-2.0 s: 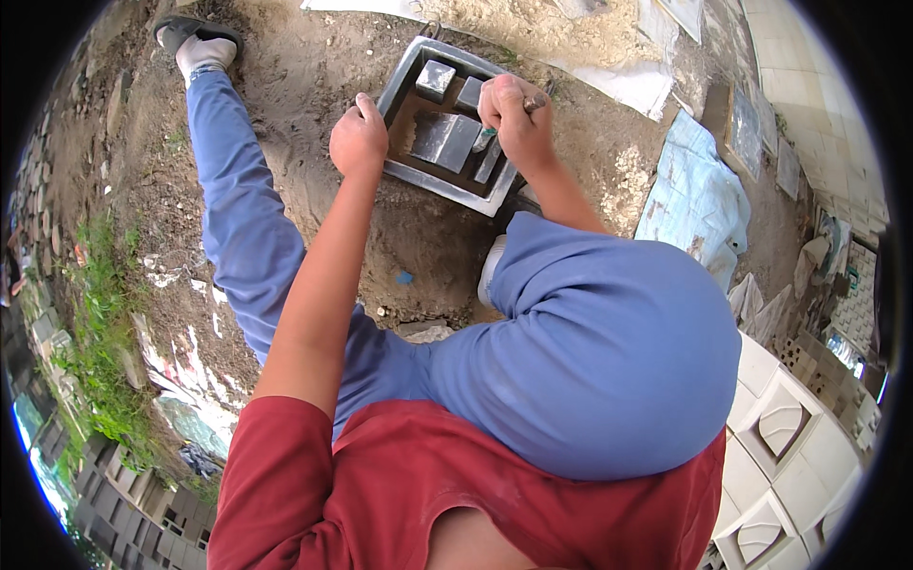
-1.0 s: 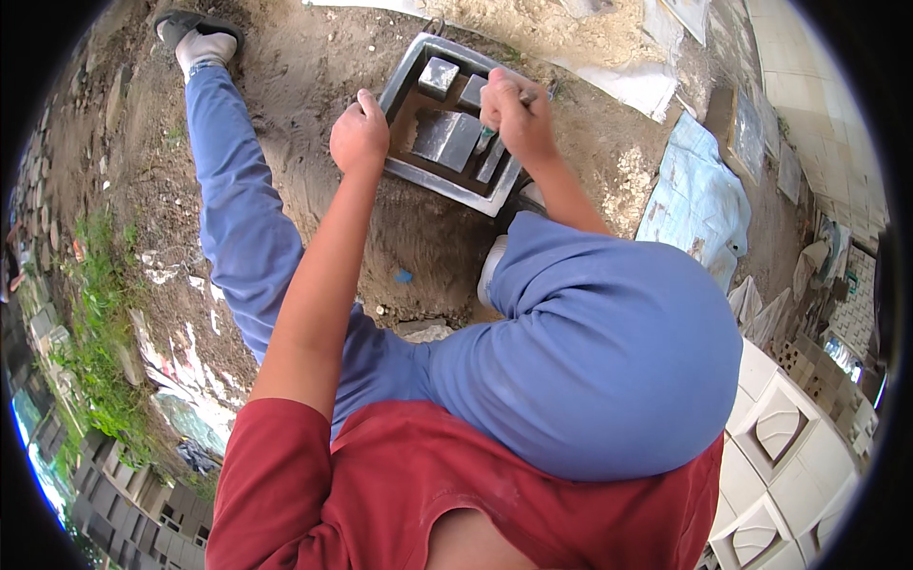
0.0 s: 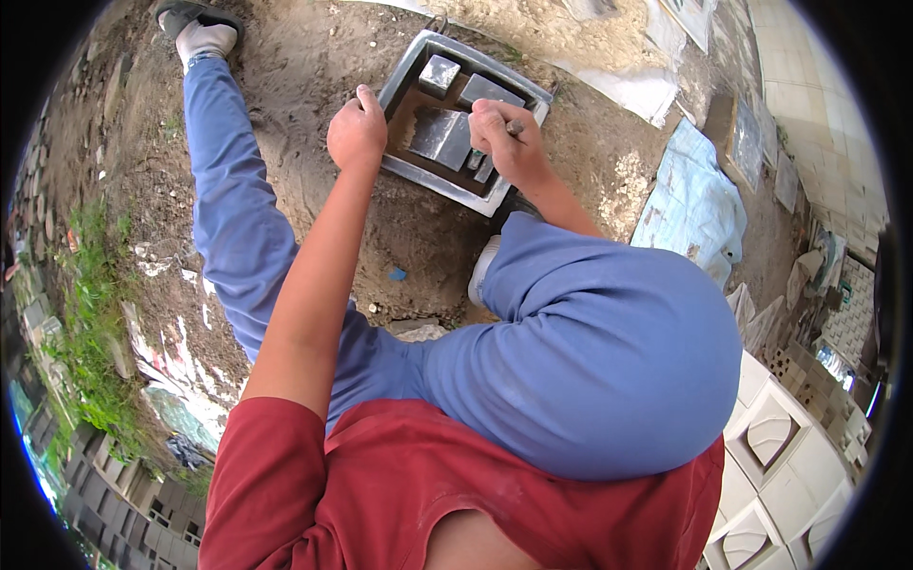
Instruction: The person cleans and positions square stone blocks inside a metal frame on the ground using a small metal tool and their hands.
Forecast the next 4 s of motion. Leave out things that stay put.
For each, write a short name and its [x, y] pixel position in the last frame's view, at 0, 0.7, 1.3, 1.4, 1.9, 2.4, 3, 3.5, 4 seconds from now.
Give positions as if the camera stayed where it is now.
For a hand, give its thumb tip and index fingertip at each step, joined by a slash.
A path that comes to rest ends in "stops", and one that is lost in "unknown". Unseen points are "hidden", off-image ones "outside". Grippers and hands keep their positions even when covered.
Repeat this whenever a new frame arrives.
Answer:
small green-handled metal tool: [488, 148] [484, 153] [488, 148] [486, 154] [481, 148] [481, 155] [489, 155] [483, 153] [553, 126]
right hand: [480, 102]/[486, 138] [481, 111]/[485, 145] [488, 102]/[489, 140] [492, 107]/[491, 144] [484, 101]/[488, 136] [474, 110]/[481, 147] [491, 106]/[492, 145] [484, 104]/[483, 139] [619, 80]/[601, 126]

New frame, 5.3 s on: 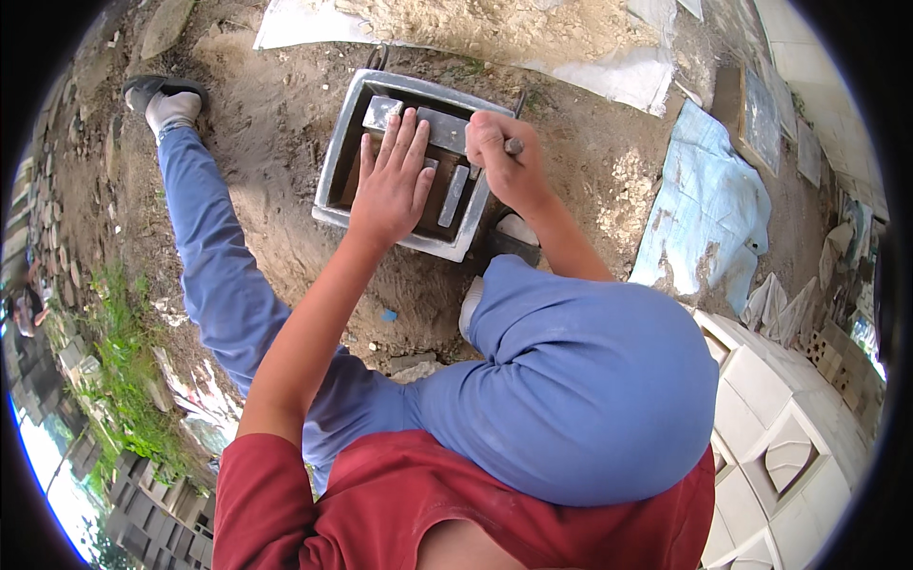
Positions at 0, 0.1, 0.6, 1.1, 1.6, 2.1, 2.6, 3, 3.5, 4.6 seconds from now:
small green-handled metal tool: [495, 155] [500, 166] [483, 168] [481, 175] [490, 150] [488, 136] [480, 162] [483, 171] [474, 194] [466, 229]
right hand: [479, 114]/[481, 152] [492, 120]/[491, 159] [472, 129]/[472, 166] [468, 136]/[469, 173] [477, 103]/[483, 143] [483, 84]/[484, 126] [471, 109]/[480, 150] [476, 120]/[480, 157] [460, 158]/[449, 173] [440, 208]/[447, 227]

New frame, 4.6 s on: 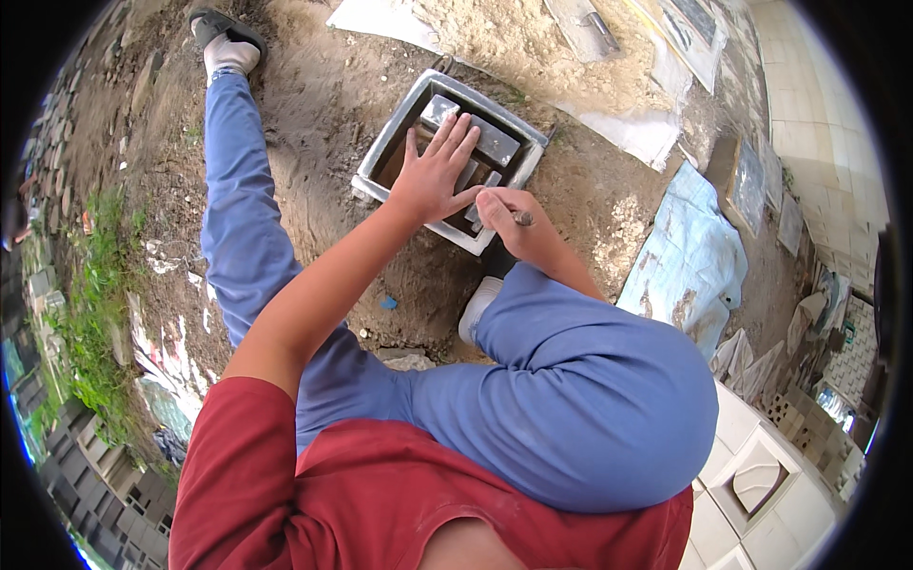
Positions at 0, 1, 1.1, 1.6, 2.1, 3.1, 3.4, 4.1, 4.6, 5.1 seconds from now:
small green-handled metal tool: [499, 221] [513, 208] [500, 210] [500, 218] [514, 205] [528, 159] [540, 149] [540, 153] [581, 120] [552, 120]
right hand: [483, 197]/[481, 218] [503, 181]/[492, 198] [485, 183]/[479, 199] [485, 195]/[471, 197] [507, 176]/[501, 197] [527, 121]/[527, 154] [541, 113]/[537, 142] [526, 116]/[525, 147] [647, 105]/[619, 141] [541, 112]/[548, 137]

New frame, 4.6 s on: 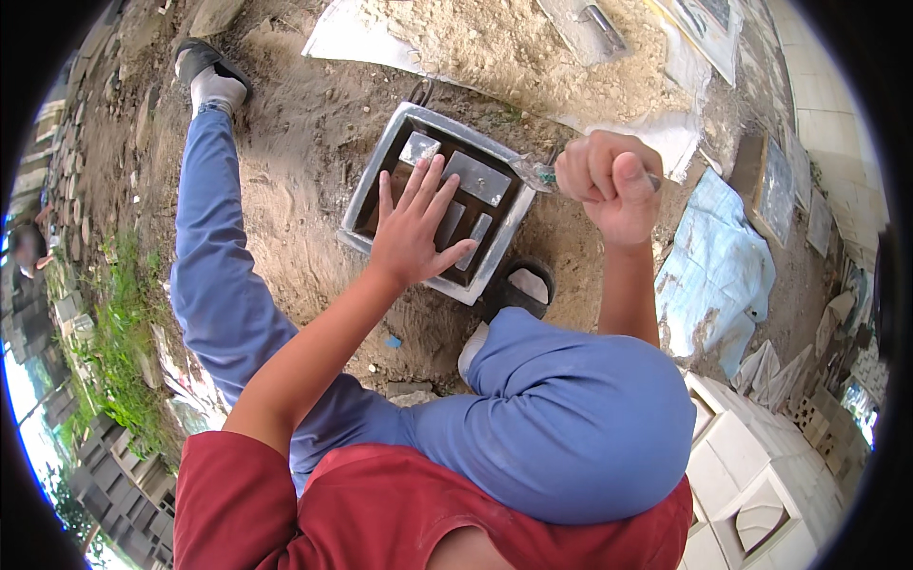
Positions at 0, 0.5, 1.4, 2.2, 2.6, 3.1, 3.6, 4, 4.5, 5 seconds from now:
small green-handled metal tool: [559, 177] [535, 163] [463, 129] [447, 125] [439, 111] [423, 112] [431, 110] [444, 118] [469, 135] [514, 146]
right hand: [644, 156]/[613, 194] [519, 156]/[533, 181] [458, 91]/[474, 129] [436, 87]/[460, 118] [426, 83]/[444, 112] [413, 87]/[438, 115] [416, 82]/[442, 111] [427, 94]/[454, 123] [461, 107]/[487, 136] [503, 114]/[521, 149]

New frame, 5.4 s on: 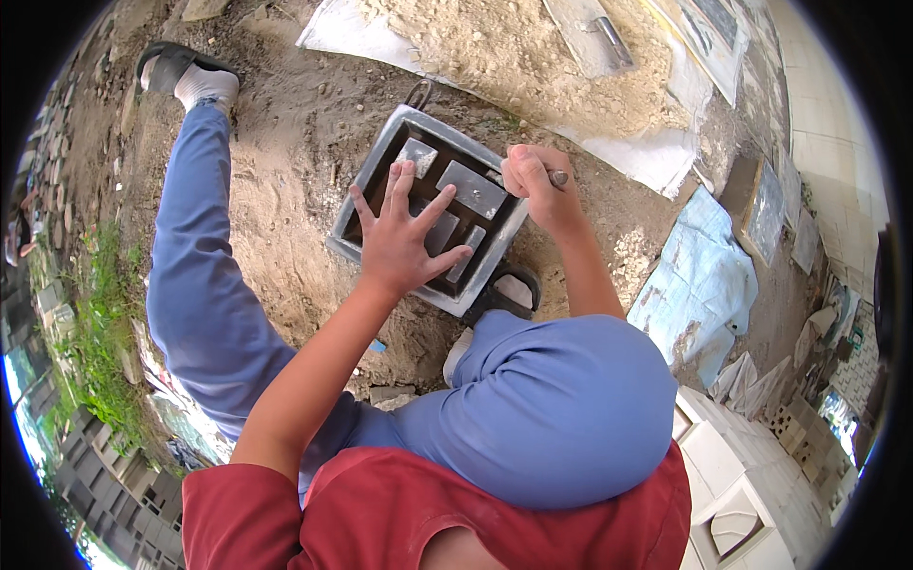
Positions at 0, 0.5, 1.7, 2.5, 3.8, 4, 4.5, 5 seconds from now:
small green-handled metal tool: [531, 178] [527, 179] [451, 133] [387, 116] [385, 132] [378, 142] [364, 153] [356, 172]
right hand: [515, 147]/[525, 184] [516, 152]/[524, 188] [436, 101]/[457, 139] [440, 9]/[455, 84] [388, 96]/[426, 125] [384, 105]/[422, 131] [378, 117]/[415, 143] [381, 140]/[412, 163]

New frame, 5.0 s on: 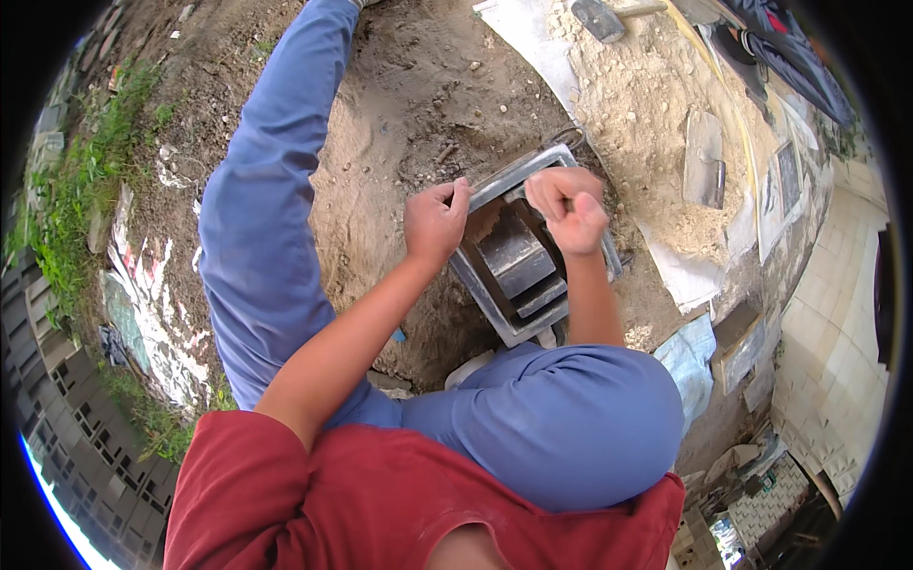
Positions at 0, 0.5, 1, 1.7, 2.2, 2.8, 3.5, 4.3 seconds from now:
small green-handled metal tool: [532, 195] [504, 209] [485, 224] [475, 233] [477, 222] hidden hidden hidden
left hand: [464, 181]/[467, 190] [443, 170]/[476, 189] [414, 174]/[475, 191] [411, 174]/[475, 192] [411, 171]/[471, 192] [413, 170]/[474, 189] [397, 167]/[468, 180] [427, 161]/[464, 179]
right hand: [598, 201]/[573, 214] [552, 213]/[542, 224] [542, 238]/[528, 245] [530, 242]/[516, 251] [507, 197]/[493, 227] [521, 244]/[513, 261] [492, 293]/[500, 282] [521, 332]/[530, 324]

